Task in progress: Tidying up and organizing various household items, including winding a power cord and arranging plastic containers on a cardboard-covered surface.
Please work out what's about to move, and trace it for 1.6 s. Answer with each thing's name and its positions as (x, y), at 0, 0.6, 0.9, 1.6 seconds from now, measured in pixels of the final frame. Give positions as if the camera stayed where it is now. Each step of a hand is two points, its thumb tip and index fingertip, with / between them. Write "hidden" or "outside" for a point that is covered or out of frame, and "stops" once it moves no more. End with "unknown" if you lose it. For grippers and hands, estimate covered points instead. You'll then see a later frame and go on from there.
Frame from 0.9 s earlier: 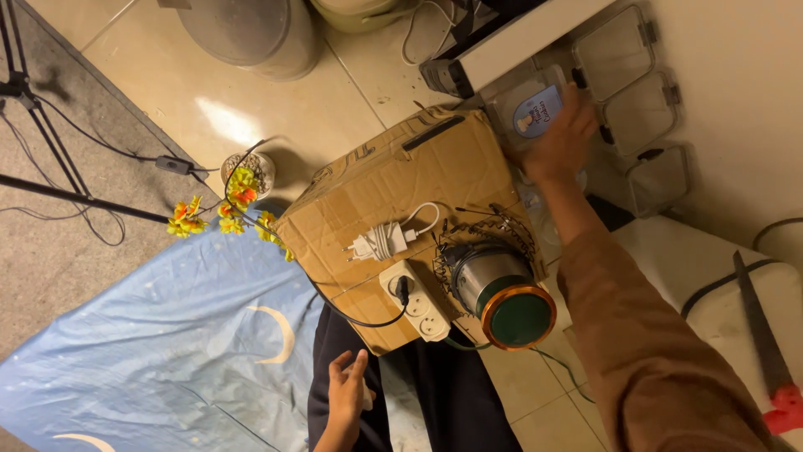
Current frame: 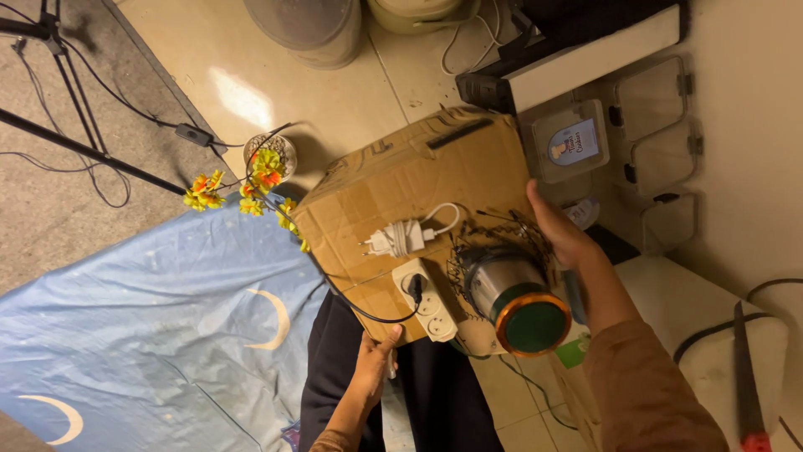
cardboard box: (420, 226) (411, 197) (406, 186) (394, 199)
white power strip: (425, 300) (439, 317) (440, 320) (436, 327)
white charger with wound cable: (399, 239) (388, 193) (381, 184) (354, 198)
steel grinder with green and orange lid: (517, 301) (517, 260) (514, 249) (490, 270)
black wire headbands: (492, 234) (483, 200) (477, 184) (471, 206)
left hand: (399, 327)/(389, 328) (390, 298)/(382, 295) (389, 293)/(380, 296) (377, 315)/(371, 321)
right hand: (532, 181)/(534, 190) (532, 136)/(520, 150) (549, 142)/(533, 144) (398, 318)/(433, 296)

